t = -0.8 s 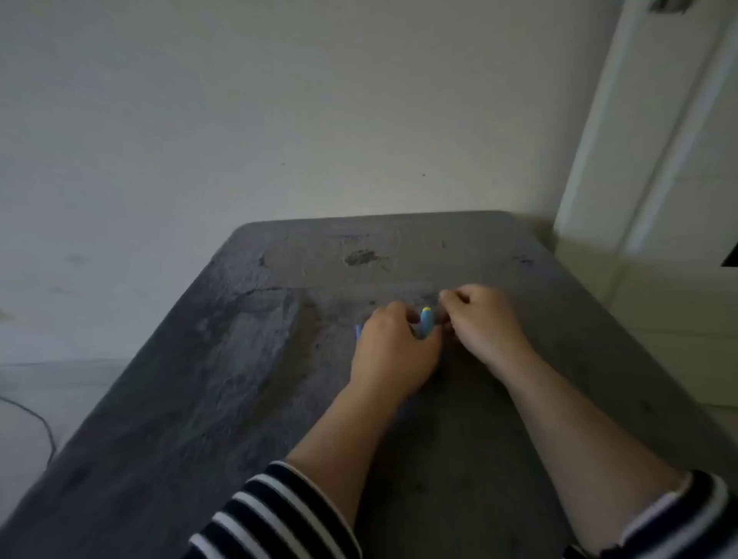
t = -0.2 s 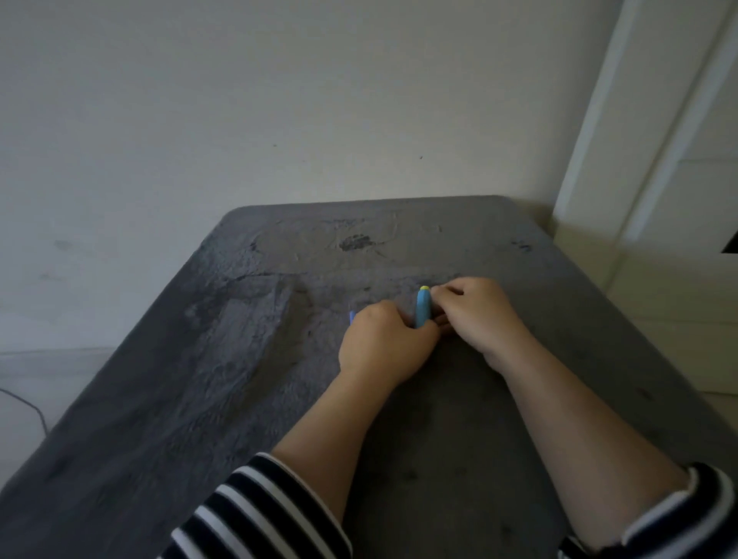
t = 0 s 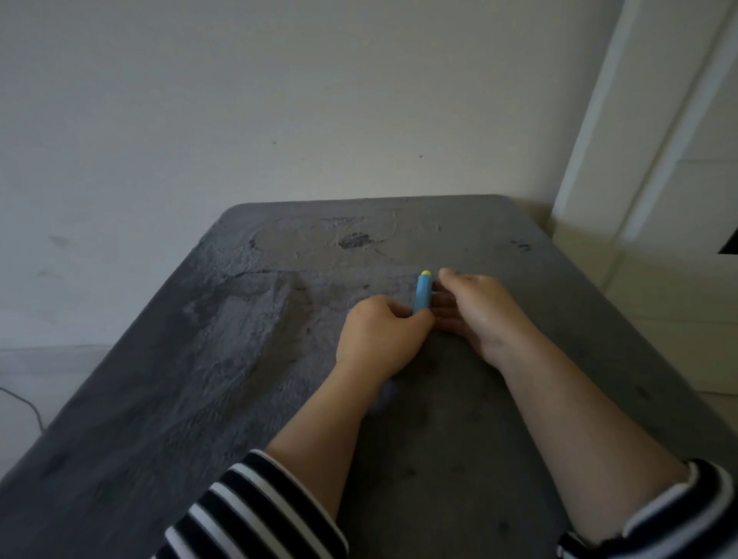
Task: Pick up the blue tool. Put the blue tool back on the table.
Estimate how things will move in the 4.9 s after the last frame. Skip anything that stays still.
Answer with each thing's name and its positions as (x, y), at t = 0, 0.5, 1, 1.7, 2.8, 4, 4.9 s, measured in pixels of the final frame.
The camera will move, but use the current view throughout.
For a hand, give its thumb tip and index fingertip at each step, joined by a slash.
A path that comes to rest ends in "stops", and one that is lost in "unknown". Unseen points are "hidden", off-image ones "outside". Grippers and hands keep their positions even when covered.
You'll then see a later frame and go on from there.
light blue pen-shaped tool with yellow ends: (422, 297) (446, 297) (464, 293) (461, 299) (472, 293) (462, 298) (457, 299)
small violet-blue stick: (351, 316) (351, 316) hidden hidden (426, 317) (421, 320) hidden
left hand: (426, 308)/(422, 321) (440, 305)/(444, 319) (408, 288)/(423, 312) (377, 320)/(347, 310) (419, 323)/(435, 303) (421, 321)/(422, 323) (423, 317)/(424, 333)
right hand: (437, 271)/(420, 287) (453, 251)/(429, 267) (493, 256)/(472, 264) (477, 267)/(479, 271) (491, 268)/(498, 271) (478, 269)/(486, 273) (474, 270)/(480, 273)

